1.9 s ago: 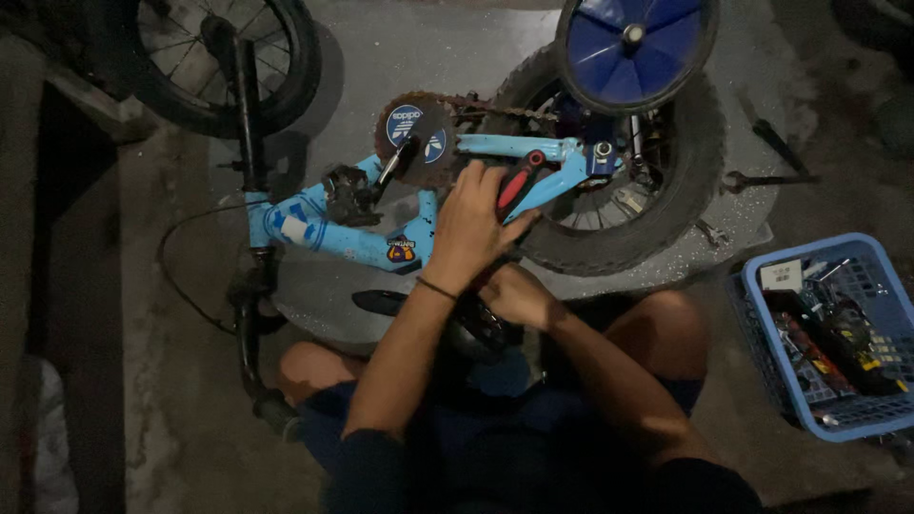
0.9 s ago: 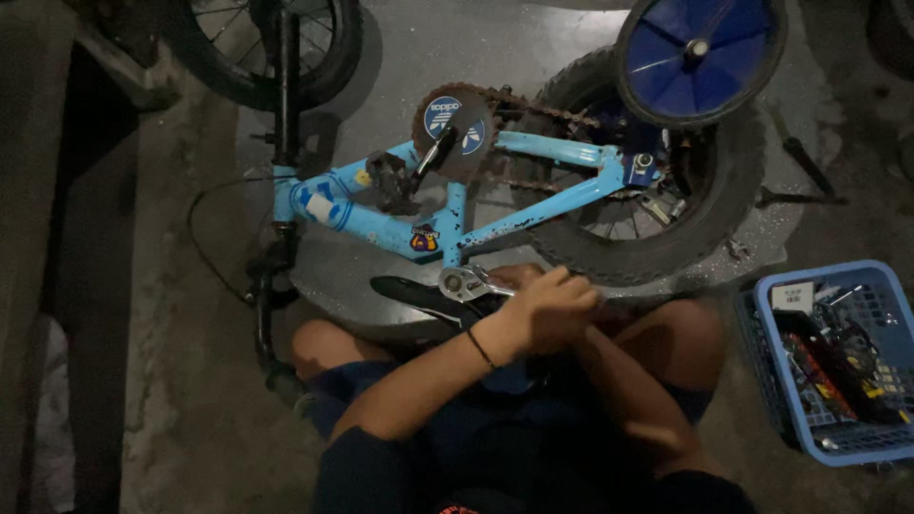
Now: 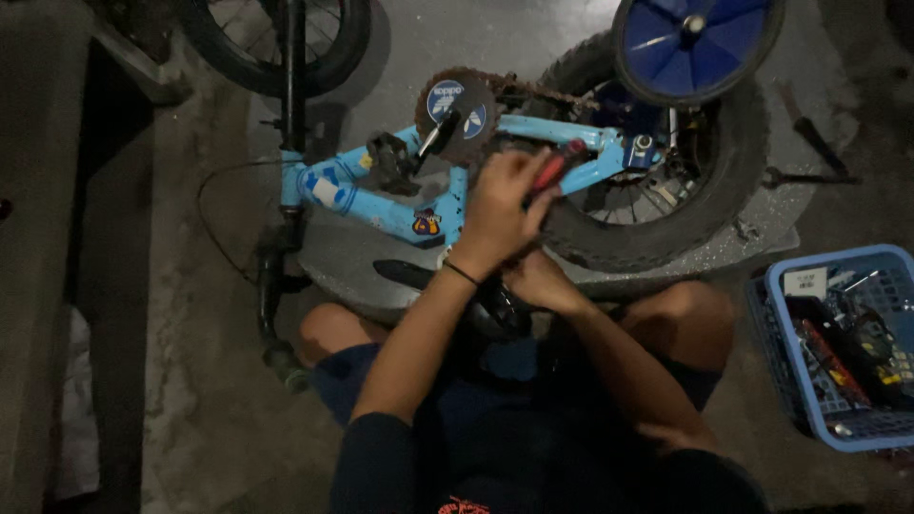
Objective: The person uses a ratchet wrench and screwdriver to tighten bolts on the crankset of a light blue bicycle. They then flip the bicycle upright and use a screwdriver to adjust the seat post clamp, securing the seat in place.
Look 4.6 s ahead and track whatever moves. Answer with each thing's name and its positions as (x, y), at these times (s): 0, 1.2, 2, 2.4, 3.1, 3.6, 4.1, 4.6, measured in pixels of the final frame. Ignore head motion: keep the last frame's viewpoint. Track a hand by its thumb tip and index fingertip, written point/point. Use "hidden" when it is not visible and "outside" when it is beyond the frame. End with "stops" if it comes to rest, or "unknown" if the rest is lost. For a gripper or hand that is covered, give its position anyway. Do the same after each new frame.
red-handled ratchet wrench: (526, 197) (488, 143) (518, 164) (533, 146) (548, 152) (548, 152) (550, 140) (551, 203)
small silver combination wrench: hidden (488, 231) (516, 235) hidden hidden hidden hidden hidden
left hand: (555, 195)/(547, 150) (455, 180)/(467, 173) (470, 188)/(479, 177) (557, 167)/(514, 119) (556, 160)/(542, 123) (562, 159)/(549, 120) (587, 123)/(551, 125) (608, 194)/(605, 180)
right hand: (504, 271)/(500, 247) (493, 238)/(492, 233) (525, 238)/(517, 228) (527, 235)/(521, 227) (526, 235)/(530, 234) (521, 242)/(528, 248) (519, 231)/(516, 219) (520, 240)/(522, 201)

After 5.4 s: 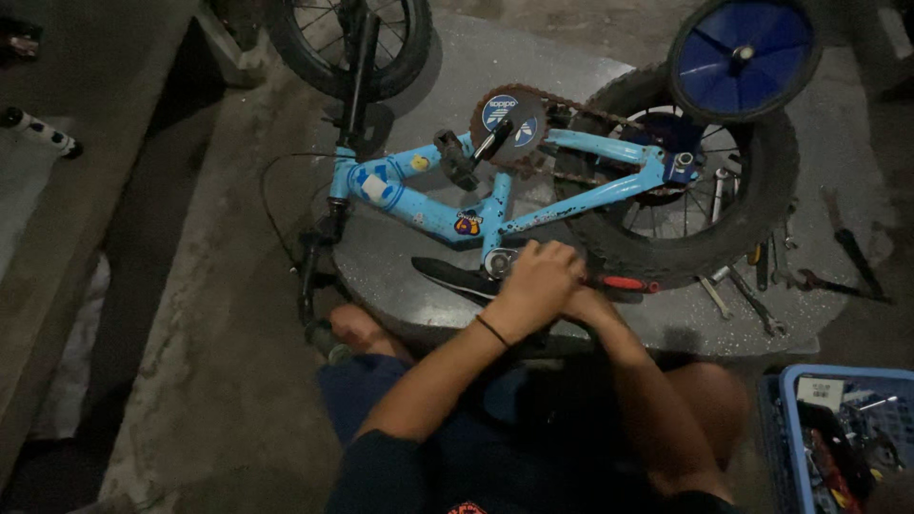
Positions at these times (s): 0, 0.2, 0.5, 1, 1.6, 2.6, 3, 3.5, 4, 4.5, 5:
red-handled ratchet wrench: (583, 276) (576, 266) (570, 270) (561, 228) (565, 262) (565, 223) (567, 258) (561, 288) (558, 210) (564, 228) (565, 260)
left hand: (574, 283)/(579, 272) (526, 270)/(525, 249) (505, 250)/(513, 230) (488, 246)/(488, 239) (494, 245)/(500, 237) (482, 236)/(485, 236) (485, 234)/(492, 243) (489, 233)/(498, 246) (492, 247)/(496, 233) (487, 245)/(497, 235) (487, 242)/(501, 241)
right hand: (534, 294)/(527, 273) (540, 276)/(542, 261) (561, 324)/(571, 291) (594, 239)/(563, 213) (582, 277)/(573, 249) (581, 233)/(561, 216) (583, 272)/(572, 246) (569, 305)/(572, 279) (582, 203)/(557, 195) (557, 239)/(576, 209) (561, 270)/(591, 253)

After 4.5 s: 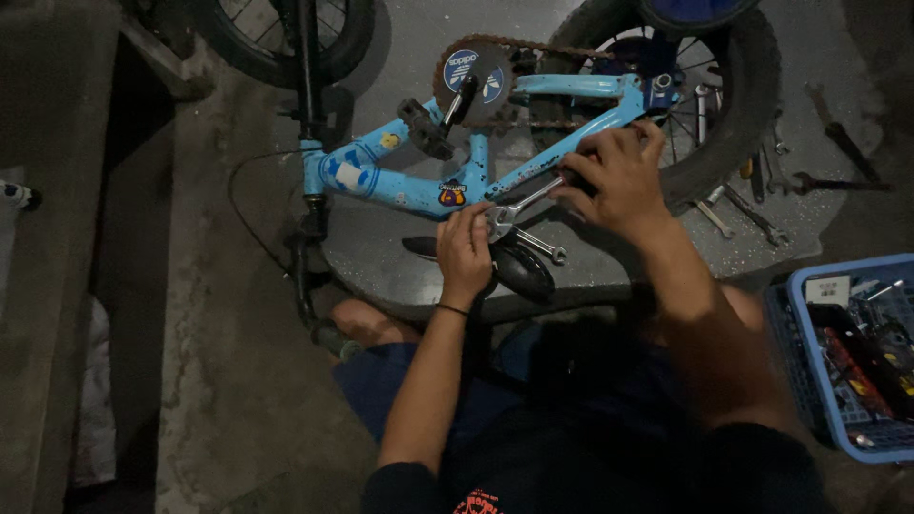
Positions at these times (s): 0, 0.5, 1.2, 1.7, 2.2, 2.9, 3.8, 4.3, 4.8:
red-handled ratchet wrench: (558, 183) (565, 217) (568, 208) (564, 216) (562, 243) (557, 184) (566, 236) (563, 248) (559, 190)
right hand: (553, 196)/(568, 161) (563, 227)/(591, 203) (565, 217)/(580, 187) (565, 223)/(579, 198) (558, 251)/(578, 235) (561, 200)/(570, 165) (564, 244)/(589, 226) (571, 262)/(589, 238) (565, 201)/(570, 170)

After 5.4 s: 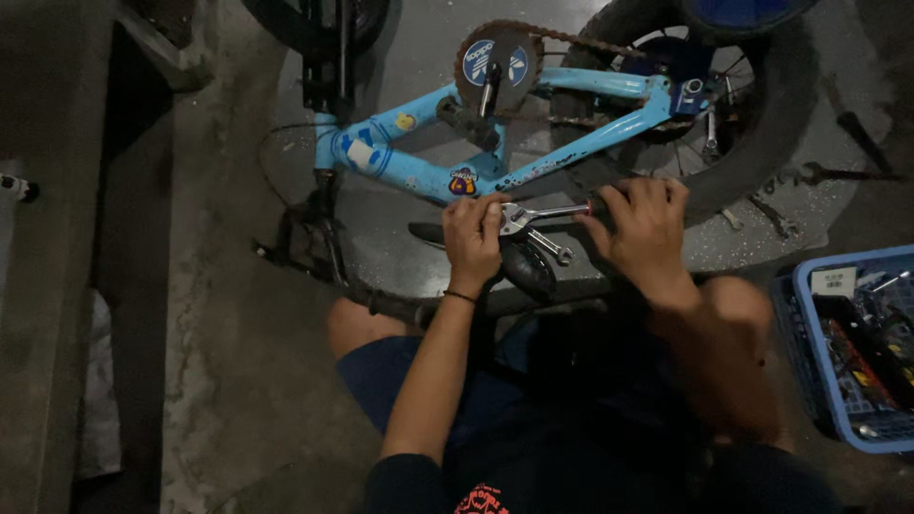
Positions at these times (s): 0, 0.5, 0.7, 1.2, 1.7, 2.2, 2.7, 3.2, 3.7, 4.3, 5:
red-handled ratchet wrench: (577, 210) (576, 220) (571, 219) (573, 227) (562, 255) (567, 202) (570, 186) (572, 207) (575, 205) (576, 212) (557, 262)
left hand: (496, 204)/(508, 200) (512, 239)/(498, 188) (518, 306)/(487, 193) (561, 303)/(537, 304) (560, 292)/(536, 301) (502, 244)/(493, 199) (491, 208)/(491, 189) (488, 204)/(492, 190) (489, 197)/(495, 186) (530, 266)/(527, 275) (530, 274)/(529, 282)
right hand: (578, 219)/(604, 188) (574, 223)/(605, 204) (572, 228)/(597, 204) (567, 237)/(594, 220) (563, 266)/(586, 258) (576, 213)/(580, 186) (576, 195)/(583, 168) (587, 220)/(595, 187) (587, 221)/(607, 187) (586, 224)/(609, 195) (566, 287)/(588, 277)

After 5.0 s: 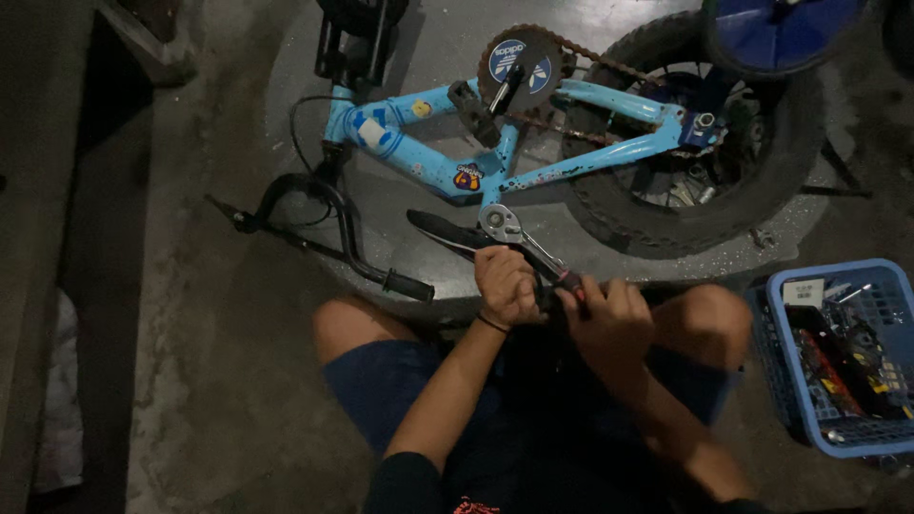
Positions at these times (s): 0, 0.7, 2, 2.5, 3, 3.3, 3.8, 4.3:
red-handled ratchet wrench: (553, 266) (575, 221) (567, 221) (556, 261) (548, 264) (568, 230) (570, 191) (568, 210)
left hand: (529, 275)/(527, 284) (503, 230)/(499, 190) (509, 275)/(515, 270) (506, 278)/(517, 274) (511, 268)/(507, 255) (502, 232)/(492, 194) (498, 216)/(493, 195) (476, 227)/(473, 202)
right hand: (561, 290)/(583, 281) (601, 237)/(604, 207) (581, 231)/(598, 204) (565, 282)/(587, 261) (557, 302)/(575, 277) (598, 249)/(599, 218) (601, 196)/(616, 161) (579, 224)/(604, 193)

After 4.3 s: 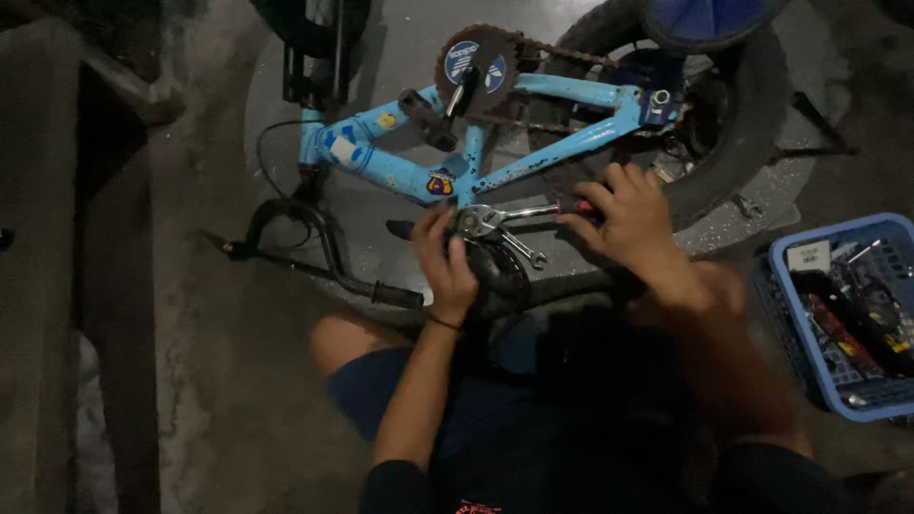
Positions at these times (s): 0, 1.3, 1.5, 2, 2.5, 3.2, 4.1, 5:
red-handled ratchet wrench: (548, 210) (533, 264) (530, 268) (544, 232) (537, 197) (540, 198) (554, 221) (548, 222)
left hand: (455, 239)/(451, 213) (454, 261)/(475, 258) (453, 261)/(475, 258) (466, 244)/(438, 189) (474, 242)/(462, 205) (473, 266)/(476, 250) (464, 260)/(484, 259) (502, 278)/(493, 280)
right hand: (561, 222)/(582, 189) (541, 284)/(569, 268) (534, 295)/(561, 279) (565, 251)/(576, 221) (560, 204)/(560, 170) (558, 211)/(561, 182) (562, 233)/(577, 206) (557, 238)/(572, 217)

